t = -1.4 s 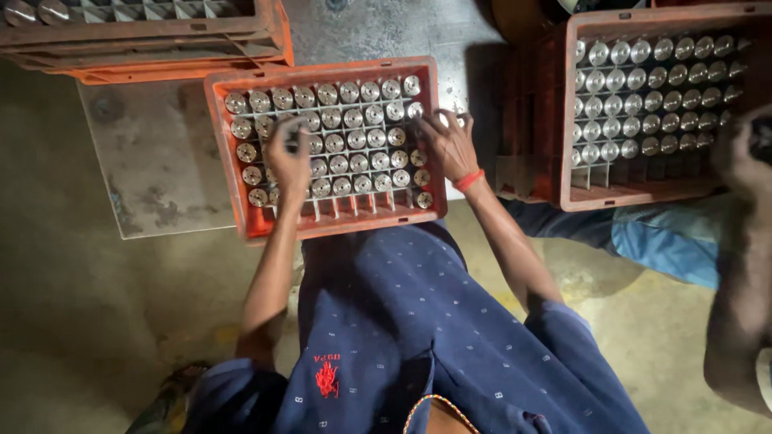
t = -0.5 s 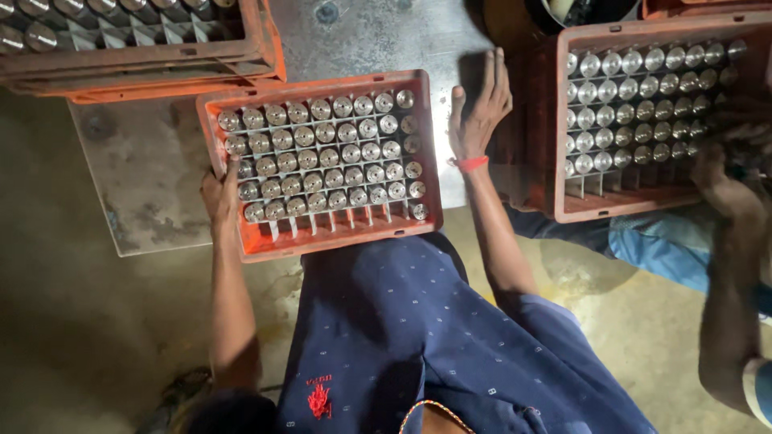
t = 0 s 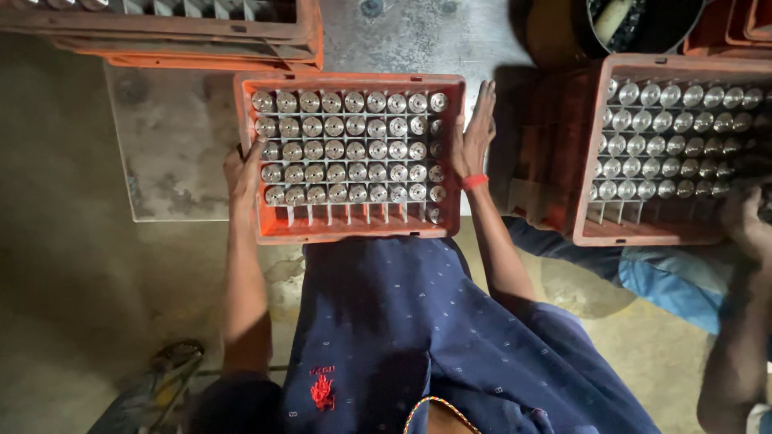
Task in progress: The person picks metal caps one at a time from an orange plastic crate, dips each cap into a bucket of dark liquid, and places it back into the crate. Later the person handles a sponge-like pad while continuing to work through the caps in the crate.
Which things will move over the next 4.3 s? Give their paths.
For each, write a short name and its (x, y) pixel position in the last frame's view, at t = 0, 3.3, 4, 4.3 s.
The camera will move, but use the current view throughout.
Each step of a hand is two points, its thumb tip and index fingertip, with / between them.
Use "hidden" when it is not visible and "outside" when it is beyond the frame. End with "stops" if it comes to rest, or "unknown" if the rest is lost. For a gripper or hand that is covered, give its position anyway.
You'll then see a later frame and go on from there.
right hand: (453, 109)/(484, 77) (467, 85)/(477, 77) (491, 100)/(518, 75) (577, 70)/(652, 40)

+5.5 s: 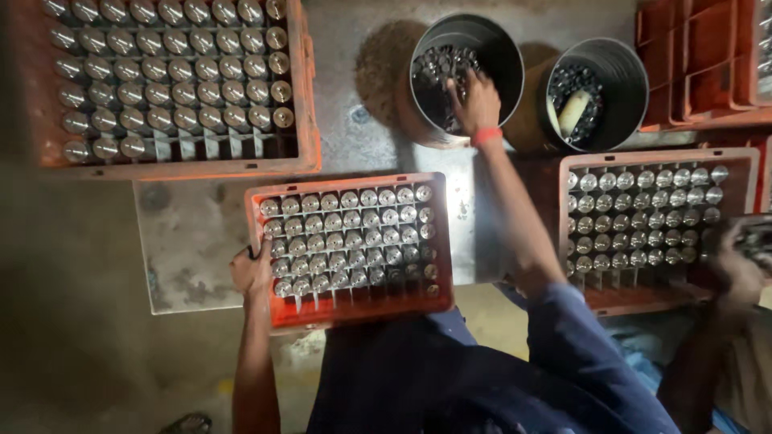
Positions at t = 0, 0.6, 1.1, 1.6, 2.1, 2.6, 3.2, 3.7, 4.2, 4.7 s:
handful of small dark metal caps: hidden (464, 88) (474, 143) (368, 260) (330, 282) (329, 278) (284, 301) (294, 293) (313, 271) (297, 281)
left hand: (268, 236)/(262, 249) (261, 241)/(256, 256) (276, 234)/(269, 243) (275, 243)/(261, 240) (317, 267)/(333, 253) (306, 271)/(321, 262) (267, 292)/(276, 288) (283, 280)/(291, 276) (298, 264)/(301, 254) (287, 268)/(301, 266)
right hand: (437, 80)/(455, 67) (436, 75)/(444, 67) (495, 117)/(478, 124) (376, 238)/(368, 244) (309, 292)/(309, 289) (320, 251)/(316, 251) (317, 272)/(309, 265) (321, 254)/(317, 248) (315, 259)/(315, 253) (308, 232)/(308, 226)

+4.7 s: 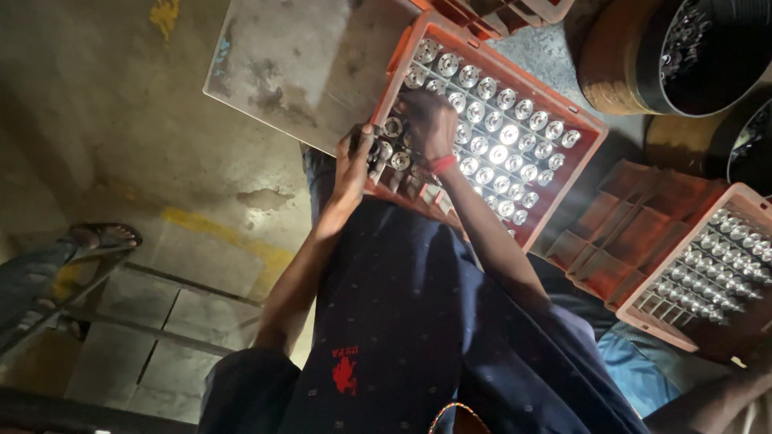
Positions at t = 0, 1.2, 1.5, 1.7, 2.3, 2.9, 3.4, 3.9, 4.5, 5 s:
handful of small dark metal caps: (369, 149) (378, 155) (375, 176) (361, 171) (371, 151) (389, 173) (355, 163) (379, 150) (371, 161) (383, 188)
left hand: (369, 129)/(380, 136) (375, 134)/(383, 131) (382, 154)/(381, 151) (379, 147)/(375, 156) (391, 129)/(384, 140) (397, 165)/(393, 155) (352, 137)/(364, 141) (385, 143)/(386, 132) (362, 142)/(374, 147) (389, 179)/(396, 172)
right hand: (405, 104)/(408, 97) (426, 147)/(424, 138) (428, 195)/(427, 185) (439, 252)/(441, 242) (471, 311)/(476, 310) (400, 182)/(405, 169) (410, 80)/(411, 72) (399, 136)/(398, 129) (427, 35)/(436, 34) (403, 184)/(406, 174)

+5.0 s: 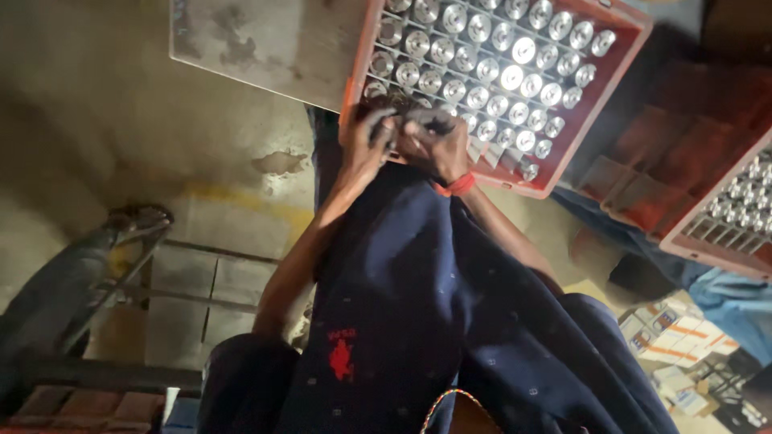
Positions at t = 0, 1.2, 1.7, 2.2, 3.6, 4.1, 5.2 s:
handful of small dark metal caps: (386, 133) (378, 138) (410, 143) (394, 142) (443, 145) (428, 140) (437, 133)
left hand: (391, 121)/(398, 112) (373, 117)/(381, 118) (421, 137)/(425, 117) (396, 123)/(400, 121) (457, 135)/(459, 111) (423, 114)/(426, 112) (438, 118)/(448, 114)
right hand: (407, 124)/(409, 113) (432, 121)/(435, 104) (431, 137)/(430, 123) (450, 115)/(455, 109) (457, 146)/(455, 133) (492, 143)/(502, 129) (507, 144)/(514, 140)

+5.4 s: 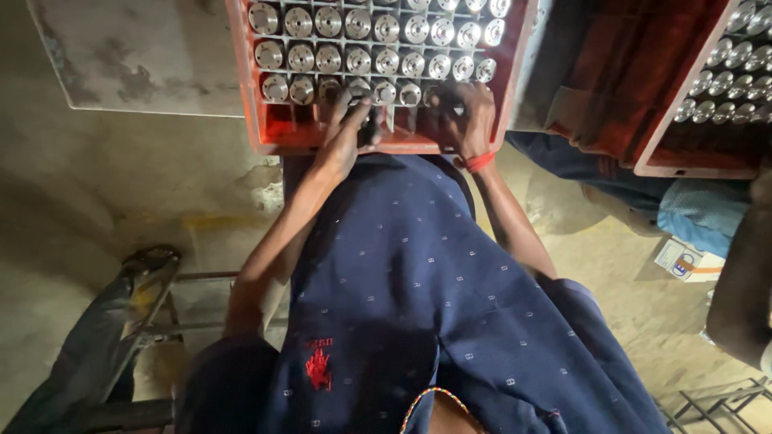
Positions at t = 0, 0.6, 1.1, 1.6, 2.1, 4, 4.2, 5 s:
handful of small dark metal caps: (367, 123) (393, 135) (380, 111) hidden hidden hidden hidden hidden
left hand: (364, 103)/(368, 90) (392, 105)/(399, 101) (357, 83)/(394, 78) (376, 98)/(402, 89) (292, 62)/(288, 52) outside/(216, 2) outside (381, 83)/(404, 87)
right hand: (441, 106)/(444, 94) (428, 114)/(431, 104) (464, 90)/(471, 81) (447, 117)/(449, 109) (473, 127)/(477, 108) unknown

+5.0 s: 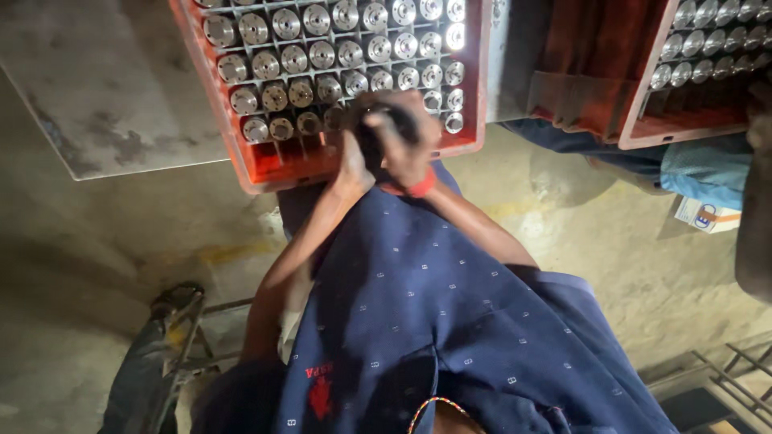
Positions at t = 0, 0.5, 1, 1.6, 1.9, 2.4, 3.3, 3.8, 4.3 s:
handful of small dark metal caps: (379, 130) (394, 141) (371, 139) (370, 140) (293, 148) (270, 149) (269, 122) (274, 123) (284, 126)
left hand: (355, 106)/(377, 106) (384, 114)/(401, 116) (365, 108)/(374, 116) (370, 127)/(373, 112) (278, 128)/(290, 124) (266, 126)/(269, 112) (263, 107)/(253, 88) (247, 101)/(274, 105) (273, 104)/(285, 95)
right hand: (379, 112)/(385, 99) (423, 125)/(423, 117) (465, 110)/(471, 100) (392, 135)/(386, 106) (324, 103)/(327, 89) (286, 86)/(285, 72) (286, 69)/(281, 58) (293, 43)/(296, 28) (286, 43)/(291, 38)

